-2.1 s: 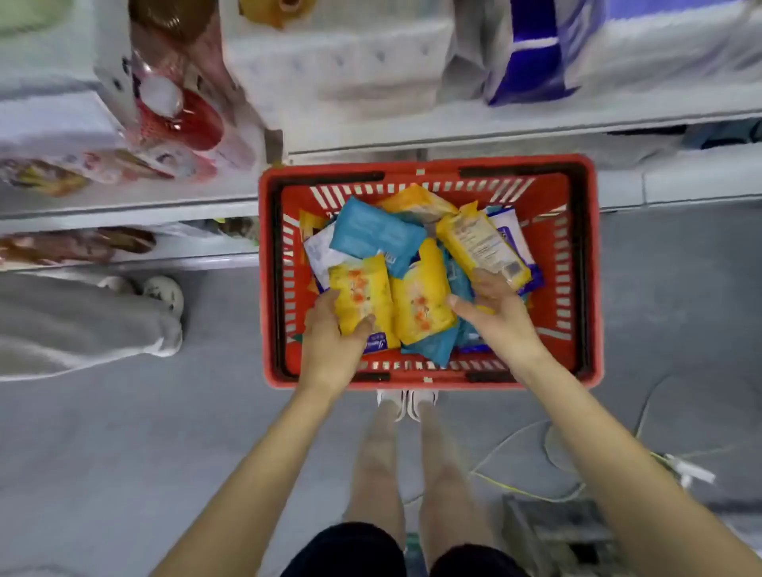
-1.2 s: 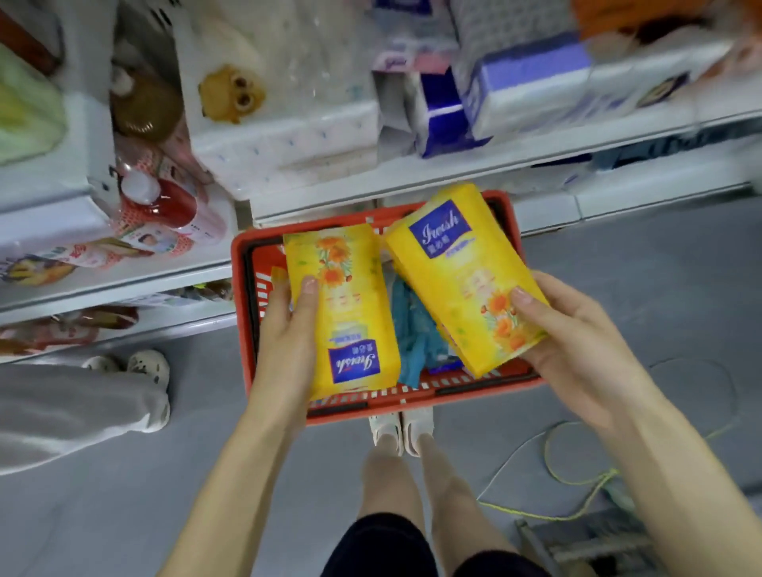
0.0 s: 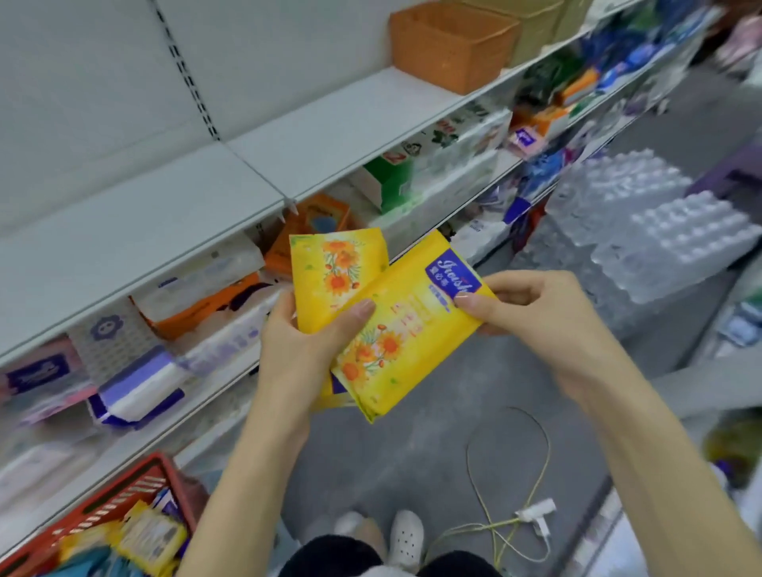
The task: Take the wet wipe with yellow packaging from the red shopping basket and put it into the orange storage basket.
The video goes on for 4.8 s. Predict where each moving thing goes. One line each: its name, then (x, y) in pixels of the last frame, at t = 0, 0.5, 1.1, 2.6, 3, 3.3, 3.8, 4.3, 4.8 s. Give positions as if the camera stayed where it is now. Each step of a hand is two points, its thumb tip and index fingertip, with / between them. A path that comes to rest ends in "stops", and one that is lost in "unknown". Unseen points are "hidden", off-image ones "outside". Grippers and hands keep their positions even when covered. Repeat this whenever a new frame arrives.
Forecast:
yellow wet wipe pack with flowers: (337, 285) (421, 106) (418, 44) (409, 21) outside outside (460, 18) (450, 61) (447, 65)
yellow wet wipe pack with flowers: (411, 327) (466, 132) outside (423, 47) (428, 39) stops
left hand: (382, 311)/(339, 282) (449, 108)/(417, 115) (398, 21)/(406, 32) (396, 4)/(396, 19) outside outside (442, 9)/(417, 34) (442, 14)/(431, 33) (442, 19)/(432, 36)
right hand: (454, 297)/(453, 298) (494, 128)/(492, 123) outside (429, 49)/(429, 57) outside outside (467, 10)/(468, 12) (459, 56)/(462, 55) (457, 59)/(458, 75)

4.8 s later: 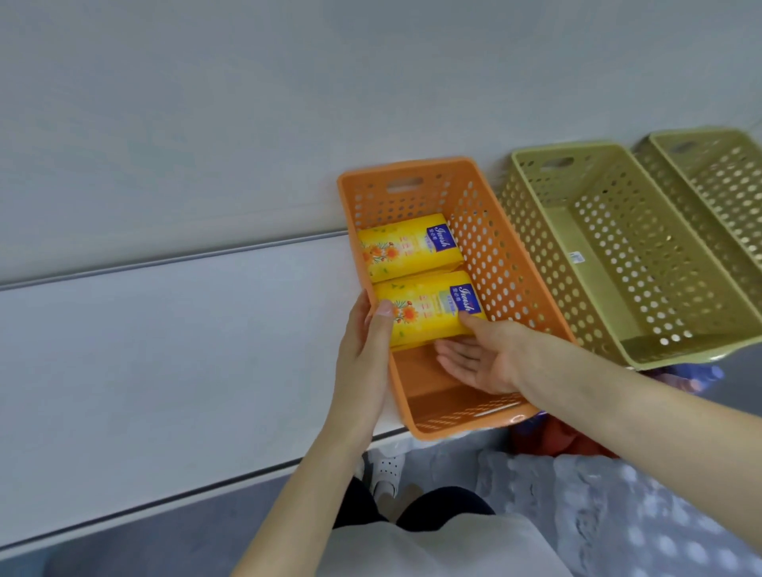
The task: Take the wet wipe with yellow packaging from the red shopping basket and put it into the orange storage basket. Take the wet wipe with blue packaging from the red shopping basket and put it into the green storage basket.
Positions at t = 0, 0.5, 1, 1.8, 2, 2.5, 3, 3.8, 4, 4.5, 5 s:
yellow wet wipe pack with flowers: (430, 308) (453, 309) stops
left hand: (392, 298)/(392, 282) (380, 301)/(369, 290) outside outside outside outside outside outside outside outside unknown
right hand: (450, 314)/(442, 336) (448, 288)/(446, 323) (83, 559)/(53, 474) outside outside outside outside outside outside outside unknown

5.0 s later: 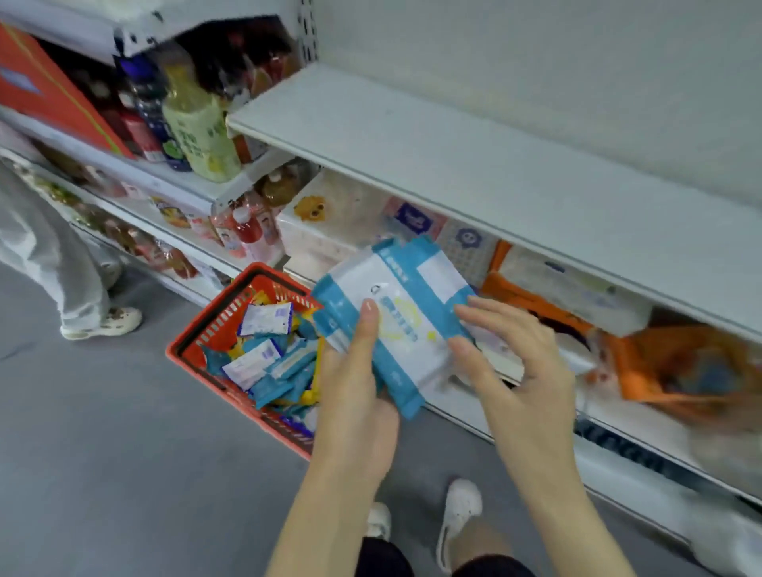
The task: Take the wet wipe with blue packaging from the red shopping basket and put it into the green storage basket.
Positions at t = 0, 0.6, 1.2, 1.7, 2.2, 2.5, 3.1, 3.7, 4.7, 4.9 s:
blue and white wet wipe pack: (431, 285) outside outside hidden outside outside outside outside outside outside
blue and white wet wipe pack: (375, 327) outside outside outside outside outside outside outside outside outside
left hand: (379, 304)/(384, 282) outside outside outside outside outside unknown

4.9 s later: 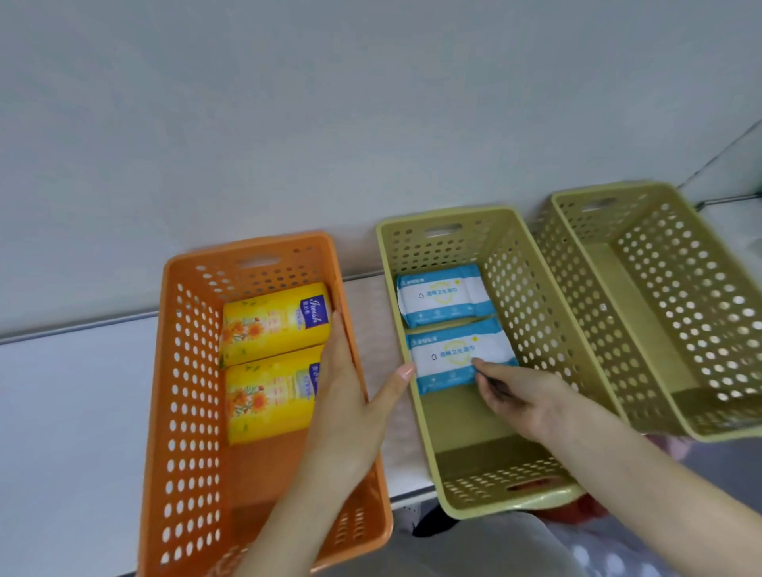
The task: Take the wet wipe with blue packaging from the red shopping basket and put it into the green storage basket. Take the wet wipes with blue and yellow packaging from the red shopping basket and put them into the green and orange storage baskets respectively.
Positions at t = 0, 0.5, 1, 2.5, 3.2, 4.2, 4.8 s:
left hand: (412, 359)/(341, 298) (417, 365)/(336, 298) (415, 363)/(337, 298) outside outside outside outside
right hand: (467, 365)/(472, 364) (469, 356)/(478, 357) (486, 363)/(490, 361) outside outside outside outside

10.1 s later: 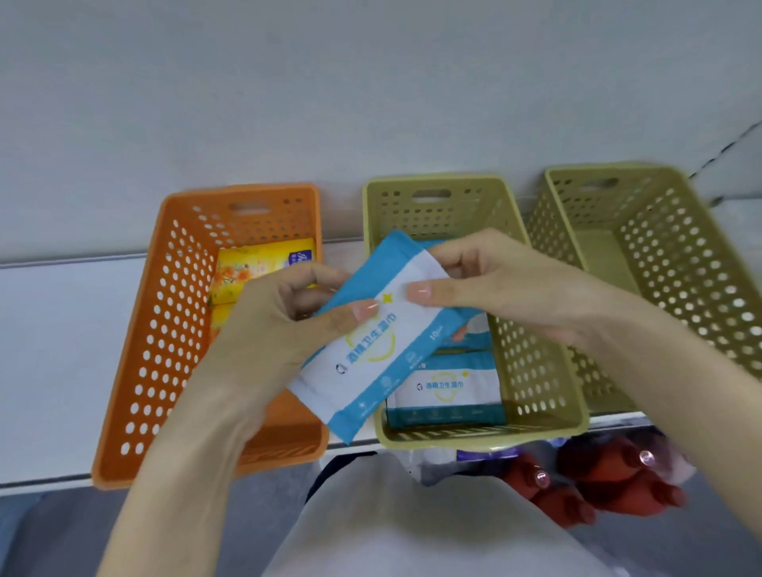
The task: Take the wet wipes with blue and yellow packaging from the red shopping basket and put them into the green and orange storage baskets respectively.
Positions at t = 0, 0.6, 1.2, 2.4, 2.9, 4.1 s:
blue and white wet wipe pack: (381, 334) (461, 287) (427, 254) (344, 329) hidden hidden
left hand: (372, 313)/(367, 291) (359, 275)/(354, 247) (380, 299)/(335, 239) (7, 506)/outside outside outside
right hand: (410, 292)/(388, 297) (463, 294)/(458, 301) (422, 264)/(429, 262) (29, 436)/(52, 338) outside outside

